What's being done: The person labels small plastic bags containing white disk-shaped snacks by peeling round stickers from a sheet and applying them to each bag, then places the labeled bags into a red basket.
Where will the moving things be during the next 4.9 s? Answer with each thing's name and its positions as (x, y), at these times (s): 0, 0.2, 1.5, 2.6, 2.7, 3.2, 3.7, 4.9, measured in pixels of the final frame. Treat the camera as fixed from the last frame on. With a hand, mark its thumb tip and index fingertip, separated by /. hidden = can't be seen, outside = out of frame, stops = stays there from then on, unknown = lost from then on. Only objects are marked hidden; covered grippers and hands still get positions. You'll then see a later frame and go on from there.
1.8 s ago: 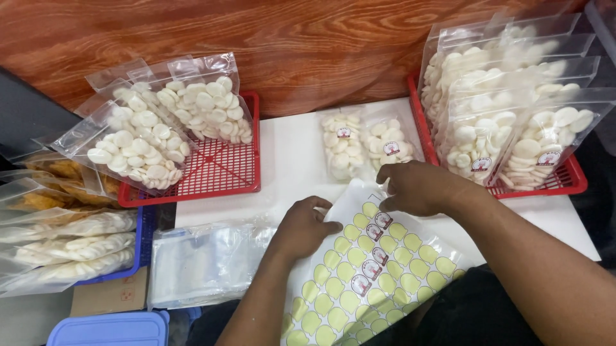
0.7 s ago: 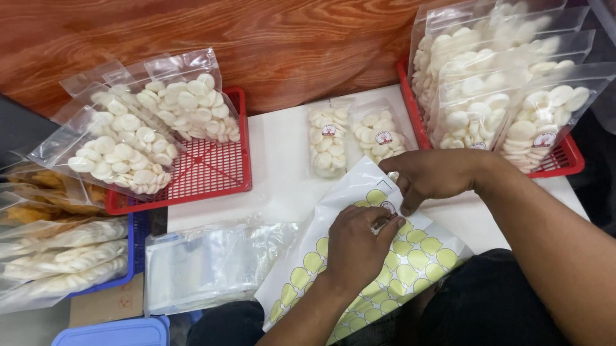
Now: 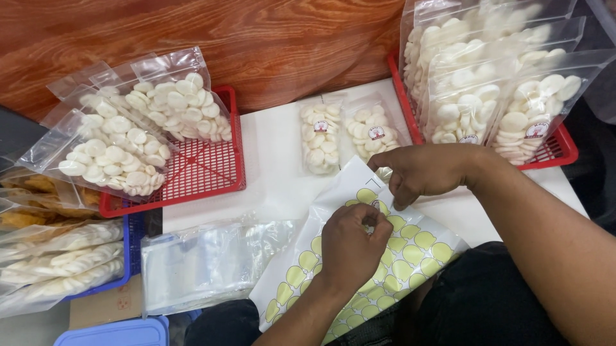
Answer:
sheet of round stickers: (358, 258) (359, 253) (371, 271) stops
bag of white disk snacks: (106, 163) (106, 163) (106, 163) (66, 172) (68, 168) (270, 185) (311, 190) (299, 191)
round red and white logo sticker: (377, 207) (369, 202) (306, 169) (26, 167) (28, 158) (280, 181) (324, 208) (308, 219)
left hand: (383, 222)/(381, 223) (377, 221)/(378, 222) (233, 163)/(230, 171) (77, 185)/(60, 184) (70, 177)/(34, 184) (302, 189)/(291, 166) (348, 204)/(325, 181) (343, 201)/(323, 184)
right hand: (399, 208)/(371, 173) (401, 202)/(367, 163) (326, 165)/(325, 172) (82, 152)/(86, 156) (97, 141)/(100, 147) (322, 159)/(321, 166) (332, 190)/(338, 198) (327, 195)/(338, 204)

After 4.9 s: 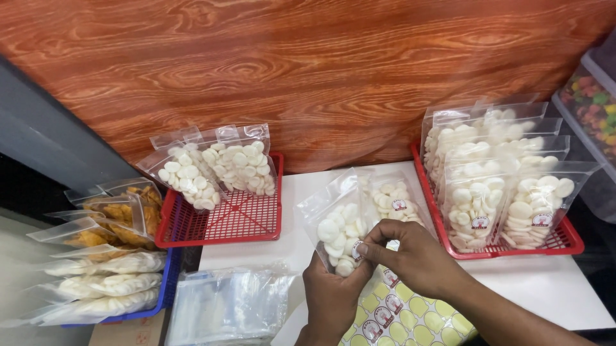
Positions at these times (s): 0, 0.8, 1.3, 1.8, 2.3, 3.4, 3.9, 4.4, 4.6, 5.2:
bag of white disk snacks: (343, 235) (342, 237) (349, 245) (323, 239) (380, 189) stops
round red and white logo sticker: (358, 250) (356, 251) (350, 246) (324, 235) (381, 180) stops
round red and white logo sticker: (391, 278) (391, 278) (391, 278) (391, 278) (391, 278) (391, 278) (391, 286) (392, 295) (393, 297) (396, 302)
left hand: (372, 254)/(354, 238) (377, 259)/(356, 239) (352, 245)/(338, 225) (310, 238)/(312, 241) (354, 248)/(336, 237) (421, 303)/(402, 291) (418, 295)/(405, 298) (408, 295)/(402, 300) (413, 297)/(402, 294) (418, 301)/(405, 312)
right hand: (358, 247)/(367, 256) (357, 250)/(382, 251) (362, 247)/(366, 222) (347, 264)/(349, 234) (380, 211)/(404, 188) (410, 279)/(398, 270) (412, 285)/(404, 274) (409, 286)/(394, 274) (417, 297)/(393, 281) (420, 298)/(425, 291)

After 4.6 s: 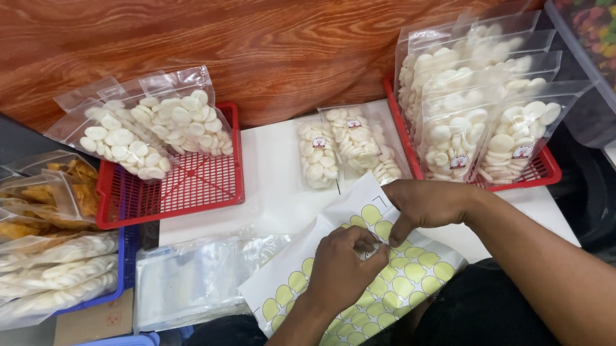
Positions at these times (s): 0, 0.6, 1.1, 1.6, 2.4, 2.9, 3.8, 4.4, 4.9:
sheet of round stickers: (356, 269) (359, 272) (364, 269) (351, 282) stops
bag of white disk snacks: (190, 117) (190, 117) (190, 117) (190, 117) (190, 117) (190, 117) (194, 122) (262, 175) (324, 207)
round red and white logo sticker: (368, 250) (372, 255) (382, 253) (334, 206) (324, 203) (301, 206) (277, 191) (251, 175) (334, 226)
left hand: (388, 249)/(377, 246) (394, 253)/(381, 264) (378, 253)/(365, 267) (327, 216)/(326, 219) (332, 213)/(318, 194) (310, 202)/(311, 199) (183, 130)/(169, 126) (274, 206)/(260, 166) (354, 241)/(332, 195)
right hand: (393, 250)/(367, 236) (395, 249)/(401, 242) (400, 239)/(380, 228) (343, 213)/(339, 210) (332, 205)/(326, 206) (316, 197)/(317, 203) (194, 126)/(200, 128) (288, 172)/(291, 169) (346, 220)/(344, 223)

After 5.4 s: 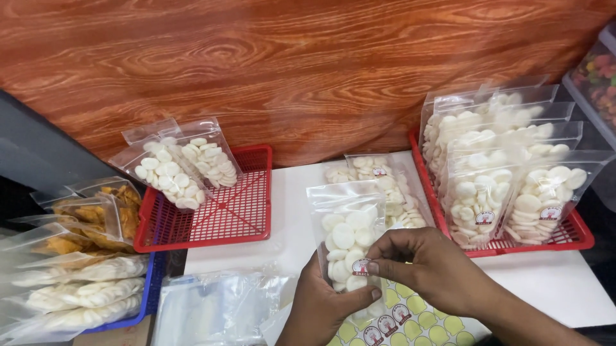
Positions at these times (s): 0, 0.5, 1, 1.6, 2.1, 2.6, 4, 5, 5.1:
sheet of round stickers: (395, 317) (395, 317) (395, 317) (395, 317) (395, 317) (395, 317) (363, 280) (370, 283) (370, 283)
bag of white disk snacks: (350, 245) (354, 246) (356, 248) (356, 253) (352, 252) (324, 239) (303, 195) stops
round red and white logo sticker: (362, 267) (364, 263) (366, 263) (363, 259) (356, 252) (326, 234) (303, 185) stops
round red and white logo sticker: (400, 313) (400, 313) (400, 313) (400, 313) (400, 313) (400, 313) (400, 313) (364, 262) (365, 263)
left hand: (381, 290)/(359, 238) (381, 292)/(361, 252) (384, 294)/(363, 255) (386, 292)/(365, 252) (378, 285)/(358, 240) (309, 233)/(328, 229) (366, 260)/(351, 283) (375, 276)/(362, 284) (369, 275)/(363, 283)
right hand: (368, 267)/(367, 269) (365, 265)/(371, 269) (366, 265)/(372, 269) (367, 262)/(381, 234) (366, 236)/(381, 189) (347, 273)/(349, 226) (383, 245)/(377, 236) (382, 275)/(367, 258) (384, 277)/(369, 266)

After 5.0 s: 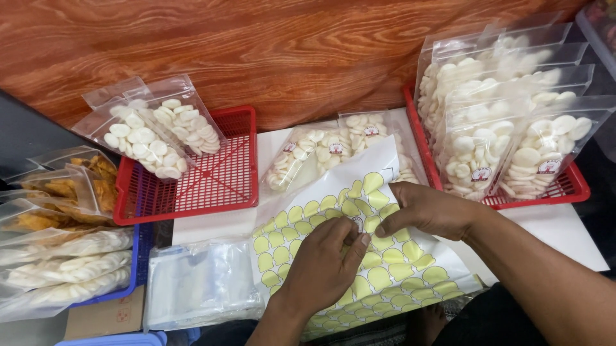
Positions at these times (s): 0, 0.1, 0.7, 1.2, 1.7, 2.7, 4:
sheet of round stickers: (361, 245) (362, 246) (373, 271) stops
bag of white disk snacks: (188, 121) (188, 121) (188, 121) (188, 121) (188, 121) (188, 121) (350, 190)
round red and white logo sticker: (355, 225) (356, 225) (350, 226) (341, 201) (326, 190) (183, 96) (361, 200)
left hand: (366, 238)/(353, 247) (361, 237)/(354, 246) (345, 224)/(345, 221) (348, 218)/(344, 212) (313, 200)/(313, 201) (188, 153)/(145, 150) (371, 224)/(363, 194)
right hand: (374, 237)/(358, 220) (376, 239)/(361, 228) (386, 212)/(403, 151) (348, 212)/(345, 215) (333, 191)/(334, 198) (189, 101)/(190, 95) (369, 200)/(369, 211)

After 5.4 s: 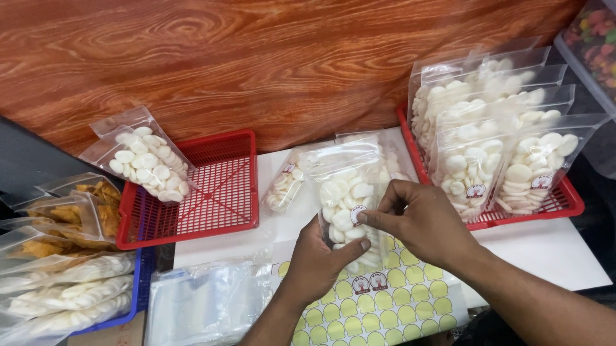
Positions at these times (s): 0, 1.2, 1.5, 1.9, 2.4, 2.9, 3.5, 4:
sheet of round stickers: (371, 293) (371, 293) (371, 293) (371, 293) (366, 283) (365, 272) (363, 268) (380, 273)
bag of white disk snacks: (348, 207) (323, 207) (331, 178) (335, 169) stops
round red and white logo sticker: (359, 215) (325, 201) (329, 164) (335, 153) stops
left hand: (369, 241)/(358, 212) (304, 194)/(296, 194) (305, 196)/(297, 191) (352, 236)/(324, 210) (346, 280)/(328, 243) (341, 273)/(332, 251) (378, 284)/(358, 279) (380, 286)/(367, 285)
right hand: (360, 217)/(384, 222) (346, 247)/(350, 238) (356, 201)/(355, 187) (376, 237)/(373, 217) (409, 260)/(430, 243) (385, 280)/(377, 246) (405, 261)/(384, 247) (395, 262)/(382, 253)

